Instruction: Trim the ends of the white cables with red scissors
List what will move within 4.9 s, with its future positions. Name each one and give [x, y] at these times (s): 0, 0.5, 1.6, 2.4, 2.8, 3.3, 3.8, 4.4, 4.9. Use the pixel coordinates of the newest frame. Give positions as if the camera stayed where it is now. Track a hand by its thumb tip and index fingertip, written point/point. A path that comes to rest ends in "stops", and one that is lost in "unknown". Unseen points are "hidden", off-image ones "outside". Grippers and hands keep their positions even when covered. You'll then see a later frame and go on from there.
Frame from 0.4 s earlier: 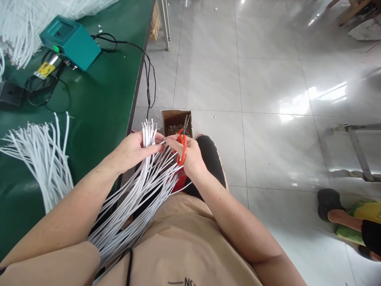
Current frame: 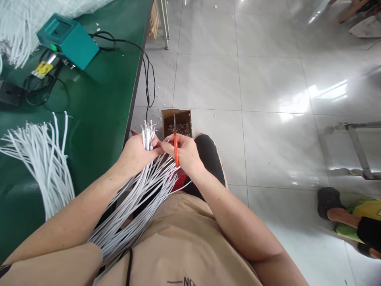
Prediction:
red-handled scissors: [176, 143] [173, 151] [175, 151] [184, 144] [179, 145] [185, 142] [181, 146] [179, 147] [178, 145]
left hand: [165, 148]/[153, 148] [164, 146]/[160, 138] [164, 145]/[159, 141] [164, 144]/[159, 141] [165, 145]/[155, 148] [164, 140]/[162, 131] [164, 141]/[158, 137] [165, 142]/[165, 136] [164, 142]/[164, 137]
right hand: [163, 142]/[165, 144] [171, 150]/[175, 156] [172, 151]/[178, 157] [167, 142]/[175, 149] [168, 140]/[175, 146] [170, 135]/[168, 140] [173, 142]/[176, 150] [181, 144]/[183, 149] [181, 142]/[185, 147]

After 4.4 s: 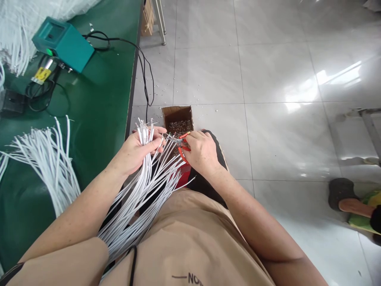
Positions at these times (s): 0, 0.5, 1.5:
right hand: [182, 141]/[184, 145] [181, 138]/[186, 144] [173, 136]/[180, 144]

